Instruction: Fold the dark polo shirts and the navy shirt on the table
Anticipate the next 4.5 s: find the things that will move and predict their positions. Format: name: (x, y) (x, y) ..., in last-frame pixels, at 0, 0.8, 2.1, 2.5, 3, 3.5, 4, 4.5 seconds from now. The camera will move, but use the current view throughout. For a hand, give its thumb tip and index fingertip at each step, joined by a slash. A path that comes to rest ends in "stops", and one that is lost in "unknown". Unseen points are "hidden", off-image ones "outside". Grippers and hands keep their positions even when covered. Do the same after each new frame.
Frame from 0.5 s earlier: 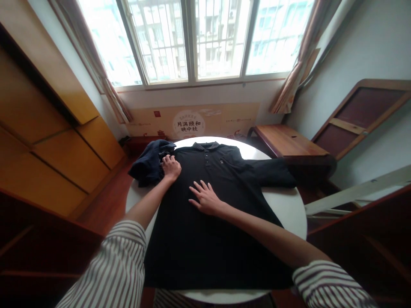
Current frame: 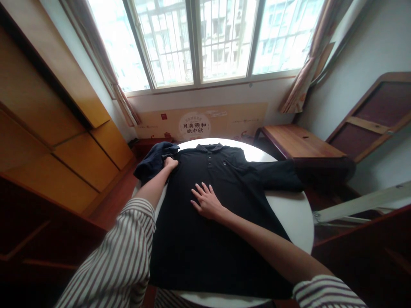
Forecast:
left hand: (177, 161)/(173, 160) (192, 161)/(191, 159) unknown

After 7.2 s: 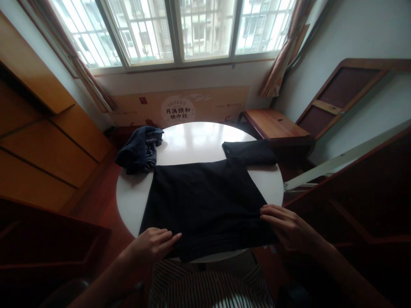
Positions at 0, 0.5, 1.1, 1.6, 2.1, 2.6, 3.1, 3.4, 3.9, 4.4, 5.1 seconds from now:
black polo shirt: (205, 204) (202, 203) (204, 203) (204, 204) (203, 189) (204, 190) (203, 188) (204, 179) stops
left hand: (171, 245)/(181, 238) (158, 170)/(155, 174) (156, 181)/(154, 188) (170, 166)/(166, 166) (177, 155)/(177, 154) (186, 179)/(186, 181) unknown
right hand: (272, 220)/(258, 219) (235, 164)/(240, 164) (241, 155)/(244, 161) (241, 180)/(246, 182) (243, 166)/(248, 168) (243, 161)/(247, 167) (234, 148)/(241, 144) (240, 144)/(242, 139) (248, 193)/(235, 191) (230, 183)/(225, 183) (216, 153)/(222, 148)

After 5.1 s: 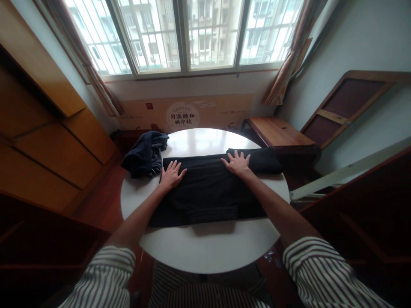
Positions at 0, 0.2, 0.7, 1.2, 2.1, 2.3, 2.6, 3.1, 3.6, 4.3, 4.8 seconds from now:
black polo shirt: (207, 187) (208, 187) (208, 186) (208, 171) (209, 197) stops
left hand: (186, 170)/(182, 163) (184, 170)/(180, 164) (177, 163)/(169, 155) (168, 144)/(164, 144) (144, 234)/(147, 237) (168, 203)/(170, 206) (191, 208)/(193, 192) (168, 169)/(170, 169) (166, 163)/(165, 164) (185, 184)/(186, 174) (183, 214)/(185, 198)
right hand: (221, 160)/(227, 154) (233, 156)/(237, 151) (239, 150)/(243, 152) (243, 133)/(243, 132) (289, 220)/(274, 220) (253, 198)/(241, 195) (220, 204)/(217, 189) (239, 165)/(239, 168) (245, 157)/(246, 160) (218, 214)/(215, 196) (204, 216)/(198, 198)

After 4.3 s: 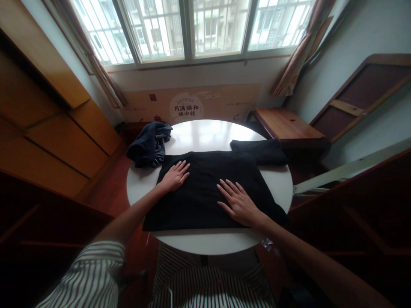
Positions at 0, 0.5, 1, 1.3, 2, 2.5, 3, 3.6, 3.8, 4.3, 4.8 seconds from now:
black polo shirt: (211, 187) (211, 187) (213, 185) (212, 185) (229, 184) (230, 186) (230, 186) (235, 184) (237, 185) (238, 188) (237, 189)
left hand: (188, 174)/(189, 165) (186, 202)/(187, 187) (161, 206)/(158, 204) (171, 196)/(169, 187) (255, 215)/(260, 193) (245, 220)/(239, 206) (244, 221)/(246, 216) (252, 230)/(259, 227) (241, 205)/(247, 203) (211, 171)/(208, 163) (218, 164)/(211, 165)
right hand: (220, 203)/(217, 186) (205, 204)/(201, 188) (191, 191)/(190, 179) (192, 187)/(189, 178) (230, 163)/(228, 154) (228, 161)/(227, 162) (221, 161)/(220, 158) (246, 149)/(247, 154) (244, 159)/(250, 154) (256, 171)/(258, 162) (247, 186)/(249, 183)

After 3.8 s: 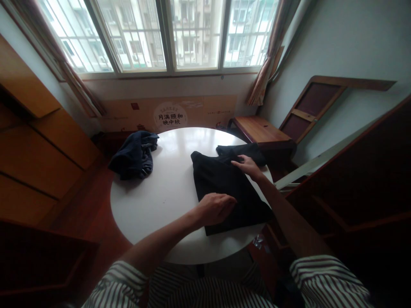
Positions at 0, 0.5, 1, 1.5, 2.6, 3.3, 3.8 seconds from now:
black polo shirt: (226, 188) (228, 191) (228, 192) (192, 105) (199, 189) (201, 187) (204, 187)
left hand: (233, 206)/(237, 204) (201, 176)/(197, 169) (207, 169)/(201, 171) unknown
right hand: (230, 162)/(235, 158) (242, 173)/(243, 164) (236, 188)/(237, 185) (216, 135)/(218, 132) (234, 213)/(226, 209) (200, 191)/(191, 188) (214, 136)/(210, 138)

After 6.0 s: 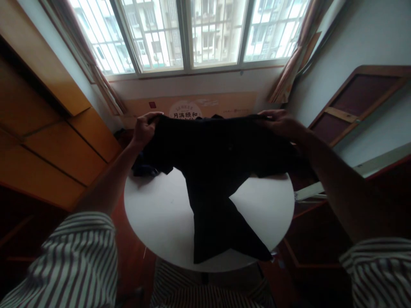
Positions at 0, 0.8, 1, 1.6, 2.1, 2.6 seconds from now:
black polo shirt: (212, 167) (219, 165) (219, 163) (222, 164) (221, 166) (216, 171)
left hand: (163, 117)/(164, 115) (208, 201)/(207, 187) (220, 201)/(217, 183) (230, 198)/(227, 181) (209, 178)/(215, 174) (170, 196)/(179, 197)
right hand: (257, 122)/(257, 119) (218, 225)/(214, 190) (220, 202)/(214, 181) (239, 193)/(229, 178) (253, 167)/(243, 164) (263, 196)/(249, 193)

